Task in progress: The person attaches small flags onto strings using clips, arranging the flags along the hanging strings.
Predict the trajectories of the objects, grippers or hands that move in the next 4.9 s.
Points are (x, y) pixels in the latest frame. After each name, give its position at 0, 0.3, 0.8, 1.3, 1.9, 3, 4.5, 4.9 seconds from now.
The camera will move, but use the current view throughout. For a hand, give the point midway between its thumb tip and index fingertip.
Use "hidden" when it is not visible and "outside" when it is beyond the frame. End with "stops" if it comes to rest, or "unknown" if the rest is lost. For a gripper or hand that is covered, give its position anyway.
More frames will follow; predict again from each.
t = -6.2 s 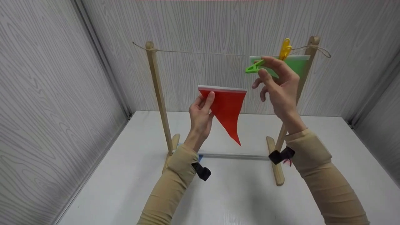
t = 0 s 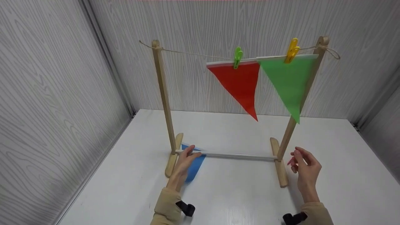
blue triangular flag: (196, 162) (196, 162) (194, 160) (200, 159) (210, 168) (212, 170) (207, 176) (205, 176)
left hand: (195, 147) (193, 152) (193, 158) (201, 164) (202, 166) (208, 162) stops
right hand: (292, 146) (296, 151) (294, 158) (292, 162) stops

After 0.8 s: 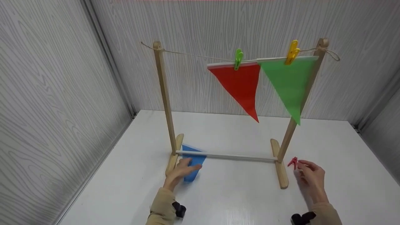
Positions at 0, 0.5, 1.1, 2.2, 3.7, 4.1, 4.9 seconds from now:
blue triangular flag: (194, 161) (200, 160) (211, 169) (212, 171) (207, 177) (205, 177) (210, 175)
left hand: (193, 159) (202, 165) (202, 167) (209, 163) (212, 163) (210, 162) (209, 153)

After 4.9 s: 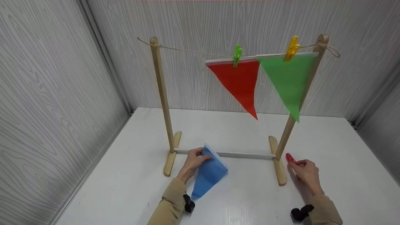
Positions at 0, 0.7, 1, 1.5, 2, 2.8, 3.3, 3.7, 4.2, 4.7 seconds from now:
blue triangular flag: (209, 173) (214, 167) (213, 164) (211, 163) (212, 159) (213, 150) (211, 142) (209, 133) (206, 131) (203, 124)
red clothespin: (291, 159) (291, 158) (292, 155) (298, 150) (300, 148) (299, 146) (295, 143) (286, 136) (278, 128) (263, 116)
left hand: (208, 151) (206, 148) (201, 145) (200, 140) (199, 138) (196, 134) (191, 129) (189, 122) (185, 116) (182, 109)
right hand: (290, 161) (290, 160) (289, 157) (298, 150) (302, 146) (306, 141) (301, 139) (293, 134) (285, 125) (269, 111)

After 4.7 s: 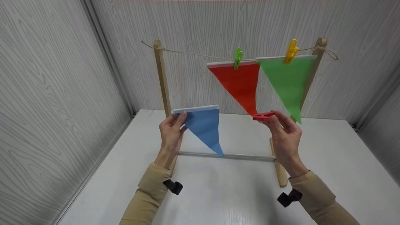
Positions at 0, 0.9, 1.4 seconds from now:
blue triangular flag: (205, 125) (199, 112) (193, 102)
red clothespin: (264, 117) (242, 92) (228, 79)
left hand: (184, 110) (176, 96) (170, 85)
right hand: (269, 113) (246, 85) (230, 73)

